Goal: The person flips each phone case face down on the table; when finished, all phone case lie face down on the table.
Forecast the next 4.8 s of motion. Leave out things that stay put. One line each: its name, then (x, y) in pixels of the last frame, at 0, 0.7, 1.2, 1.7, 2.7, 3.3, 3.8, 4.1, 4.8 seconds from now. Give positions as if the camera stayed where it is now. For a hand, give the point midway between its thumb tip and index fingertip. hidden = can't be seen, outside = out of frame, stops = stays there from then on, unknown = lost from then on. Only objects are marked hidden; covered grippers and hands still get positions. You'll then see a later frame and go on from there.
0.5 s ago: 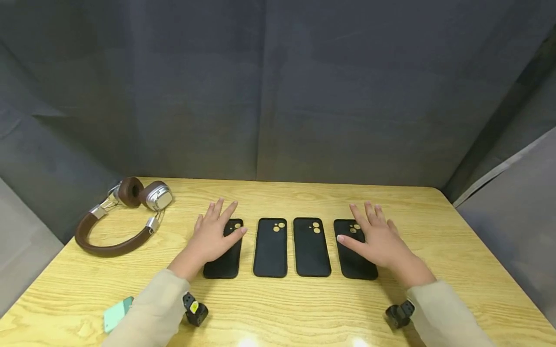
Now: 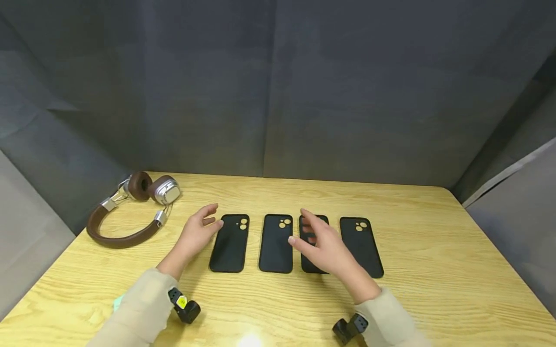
left hand: (229, 211) (226, 225) (227, 230) (228, 232) (223, 219) (237, 215) (245, 215) (247, 215) (241, 214)
right hand: (303, 223) (254, 243) (251, 247) (251, 249) (242, 247) (241, 247) (248, 240) (241, 234) (240, 237)

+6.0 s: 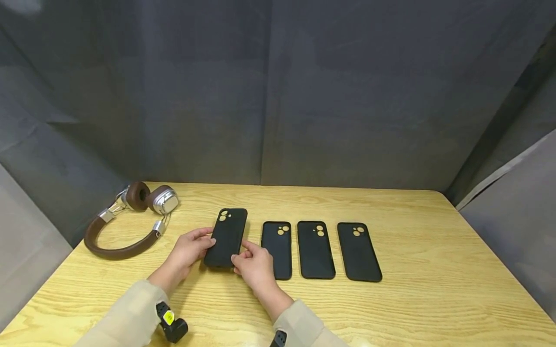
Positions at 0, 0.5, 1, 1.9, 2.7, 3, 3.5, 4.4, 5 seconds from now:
black phone case with diagonal camera holes: (276, 251) (276, 251) (276, 251) (276, 251) (276, 251) (275, 250) (274, 251) (269, 241) (257, 240)
left hand: (224, 232) (223, 242) (223, 244) (225, 233) (265, 232) (269, 236) (270, 240) (266, 229) (263, 223)
right hand: (245, 246) (246, 252) (246, 254) (252, 247) (292, 244) (294, 248) (294, 252) (292, 247) (277, 252)

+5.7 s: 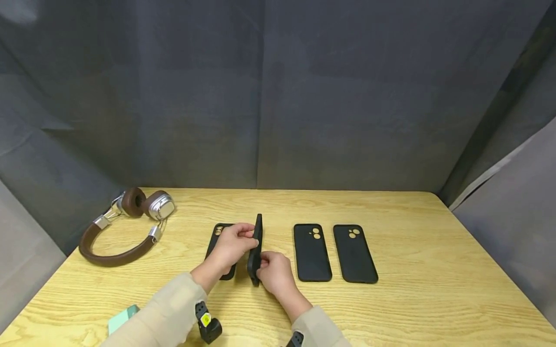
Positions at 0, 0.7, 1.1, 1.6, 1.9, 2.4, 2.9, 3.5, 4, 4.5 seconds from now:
black phone case with diagonal camera holes: (255, 250) (257, 250) (257, 250) (256, 250) (258, 247) (262, 235) (265, 234) (263, 234) (264, 246) (265, 250)
left hand: (265, 232) (266, 234) (266, 233) (266, 233) (265, 231) (265, 240) (267, 241) (261, 238) (260, 248) (261, 253)
right hand: (268, 261) (270, 249) (260, 254) (259, 253) (263, 249) (270, 240) (276, 238) (285, 246) (285, 258) (286, 260)

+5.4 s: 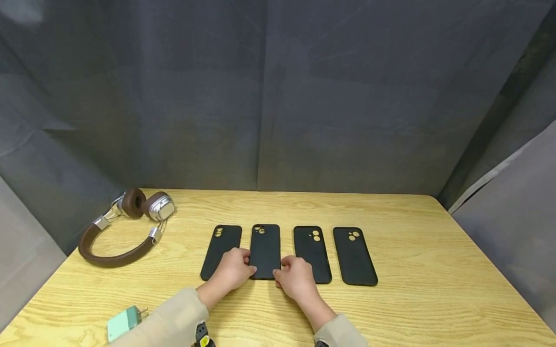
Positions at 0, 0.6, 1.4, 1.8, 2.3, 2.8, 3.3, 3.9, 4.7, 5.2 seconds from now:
black phone case with vertical camera holes: (312, 254) (312, 254) (312, 254) (312, 254) (313, 255) (314, 249) (310, 241) (304, 243) (298, 250) (300, 251)
left hand: (262, 257) (282, 243) (304, 250) (305, 252) (307, 255) (308, 248) (306, 237) (308, 237) stops
right hand: (286, 262) (305, 246) (337, 257) (337, 263) (338, 268) (337, 263) (332, 257) (319, 262) (310, 269) (311, 270)

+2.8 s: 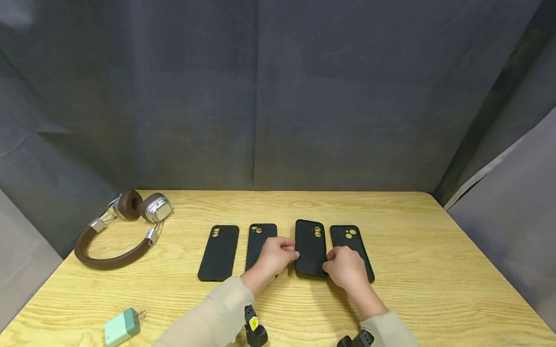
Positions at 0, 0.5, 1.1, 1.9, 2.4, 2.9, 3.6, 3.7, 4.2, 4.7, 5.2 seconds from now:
black phone case with vertical camera holes: (311, 248) (307, 239) (301, 242) (295, 249) (297, 250) (297, 249) (297, 249) (297, 248) (299, 238) (303, 234) (307, 233)
left hand: (305, 247) (303, 236) (305, 236) (303, 238) (306, 240) (307, 240) (306, 239) (306, 239) (301, 241) stops
right hand: (334, 261) (329, 255) (317, 261) (308, 268) (309, 269) (313, 259) (304, 261) (304, 261) (311, 251) (316, 248) (329, 247)

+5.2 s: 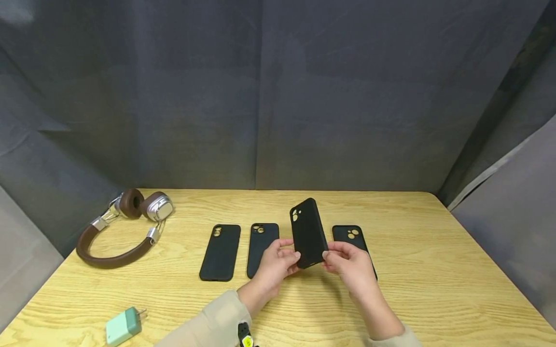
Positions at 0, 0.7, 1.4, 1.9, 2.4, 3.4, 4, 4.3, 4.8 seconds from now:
black phone case with vertical camera holes: (309, 233) (310, 239) (309, 248) stops
left hand: (306, 245) (304, 247) (303, 253) (304, 256) (303, 258) (329, 244) (346, 250) stops
right hand: (332, 247) (335, 256) (333, 261) (331, 263) (330, 265) (361, 249) (384, 257) (381, 259) (379, 260)

